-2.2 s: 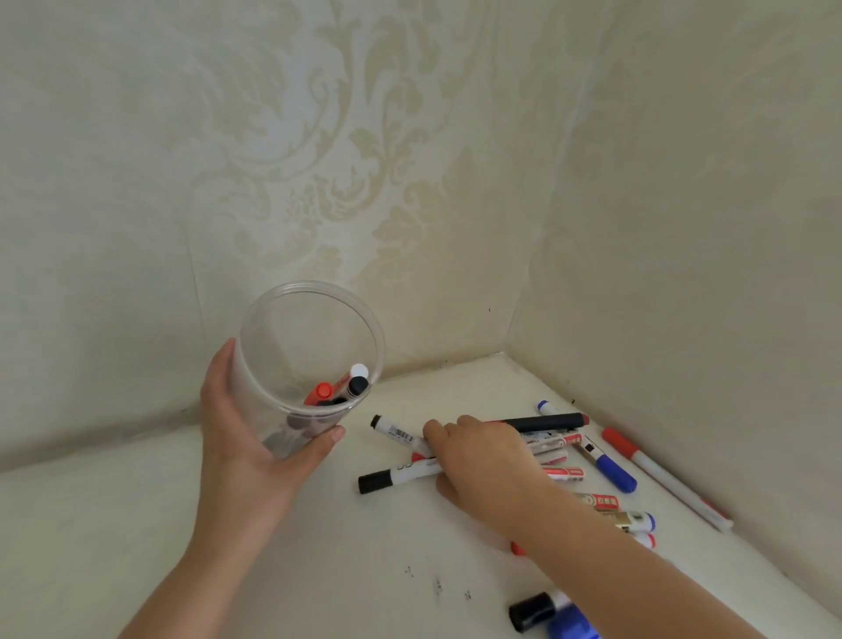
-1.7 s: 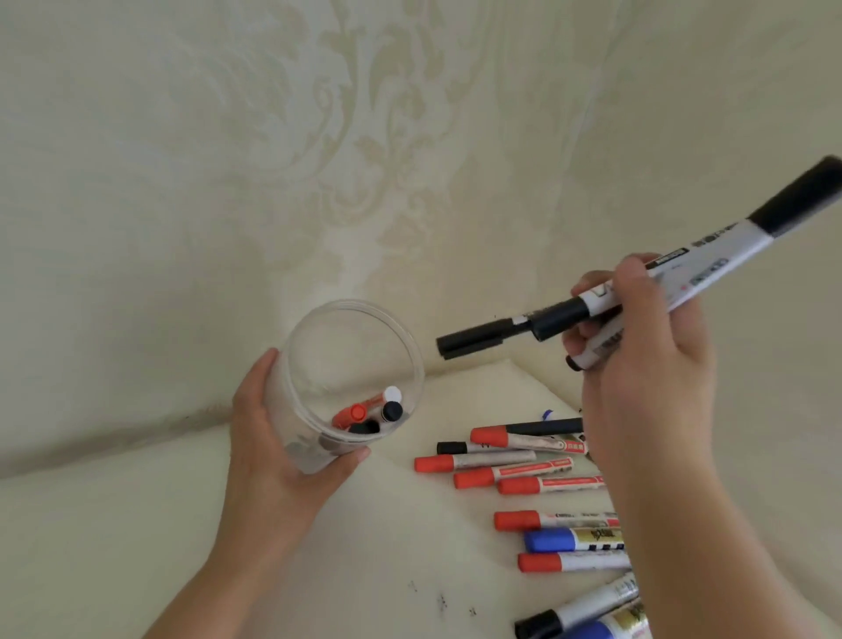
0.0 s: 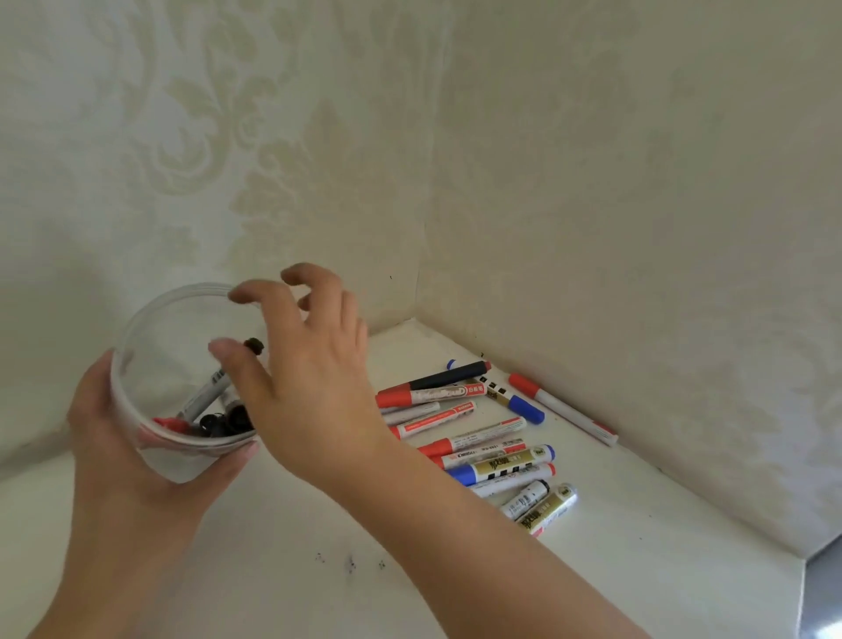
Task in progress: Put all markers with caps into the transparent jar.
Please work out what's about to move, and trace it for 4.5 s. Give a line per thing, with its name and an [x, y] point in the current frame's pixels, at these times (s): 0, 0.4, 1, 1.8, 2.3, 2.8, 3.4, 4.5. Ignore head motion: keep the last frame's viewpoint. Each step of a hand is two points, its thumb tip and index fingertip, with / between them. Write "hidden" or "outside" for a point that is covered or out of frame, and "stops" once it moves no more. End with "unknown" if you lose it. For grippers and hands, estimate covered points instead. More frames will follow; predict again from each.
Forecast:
bunch of black-capped markers: hidden hidden [219, 394] [214, 407] [230, 412] [232, 412] hidden hidden
pair of thick black and blue markers: [537, 509] [537, 509] [499, 403] [206, 379] [212, 381] [214, 379] hidden [245, 361]
pair of red and blue markers: [503, 472] [503, 472] [503, 472] [503, 472] [503, 472] [465, 495] [183, 360] [134, 412]
pair of red-capped markers: [476, 444] [476, 444] [476, 444] [476, 444] [476, 444] [476, 444] [476, 444] [424, 424]

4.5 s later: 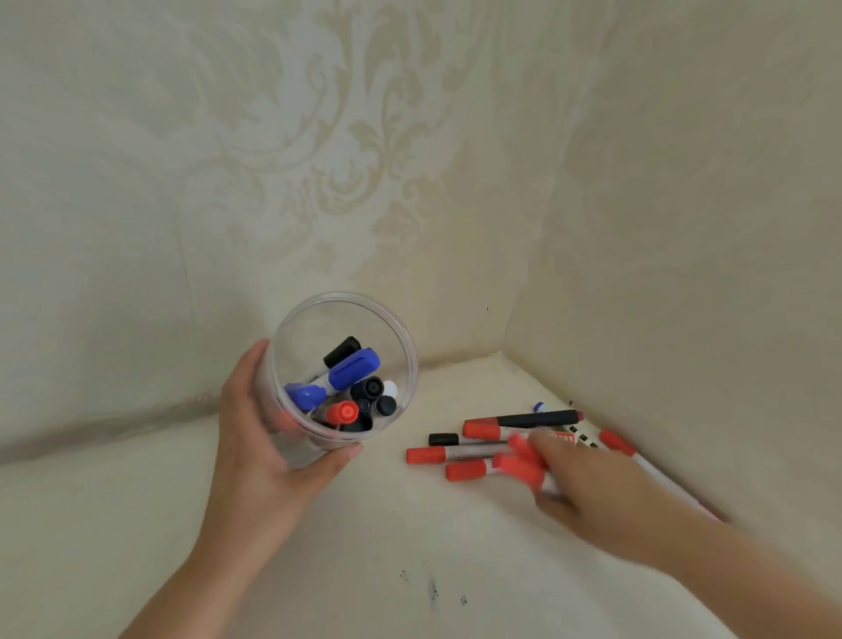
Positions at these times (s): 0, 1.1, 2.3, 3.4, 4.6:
transparent plastic jar: [337, 375] [327, 376] [350, 386] stops
pair of red and blue markers: [322, 404] [307, 391] hidden hidden hidden
pair of red-capped markers: [537, 468] [325, 382] [338, 395] [321, 406] [327, 407]
bunch of three red-capped markers: [474, 451] [474, 451] [551, 225] [302, 377] [302, 384]
pair of markers, one black-bodied and one black-capped: [524, 423] [524, 423] [524, 423] [524, 423] [436, 304]
right hand: [524, 475]/[537, 469] [464, 309]/[448, 317] [488, 220]/[476, 246] [463, 328]/[435, 314] [384, 303]/[405, 289]

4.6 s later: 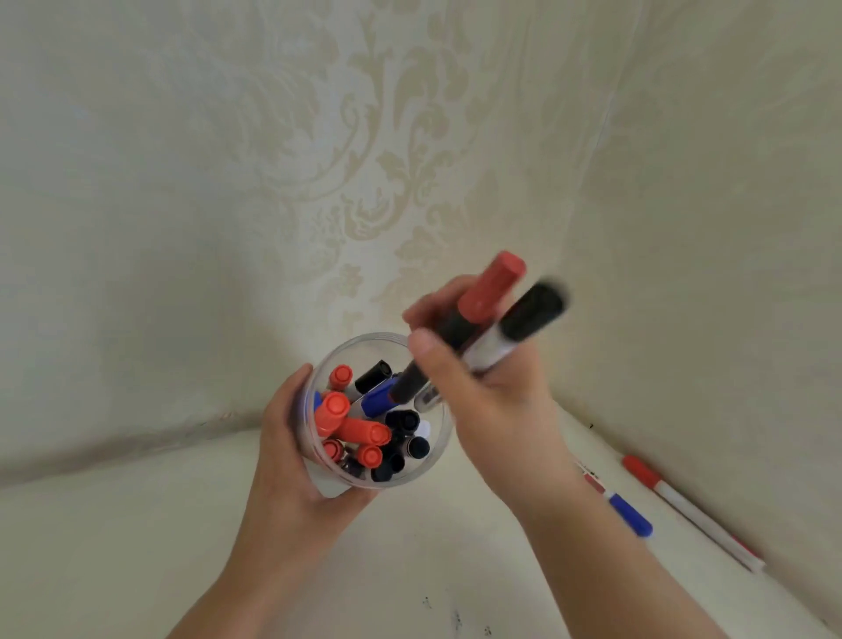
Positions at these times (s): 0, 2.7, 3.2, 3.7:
blue-capped marker with gold label: [613, 499] [361, 416] [363, 413] [352, 411]
long white marker with red cap: [692, 513] hidden [621, 468] [419, 350]
left hand: [397, 482]/[323, 368] [376, 493]/[318, 385] [411, 530]/[361, 387] [396, 472]/[338, 372]
right hand: [416, 330]/[438, 318] [575, 385]/[559, 369] [631, 462]/[601, 418] [419, 356]/[422, 280]

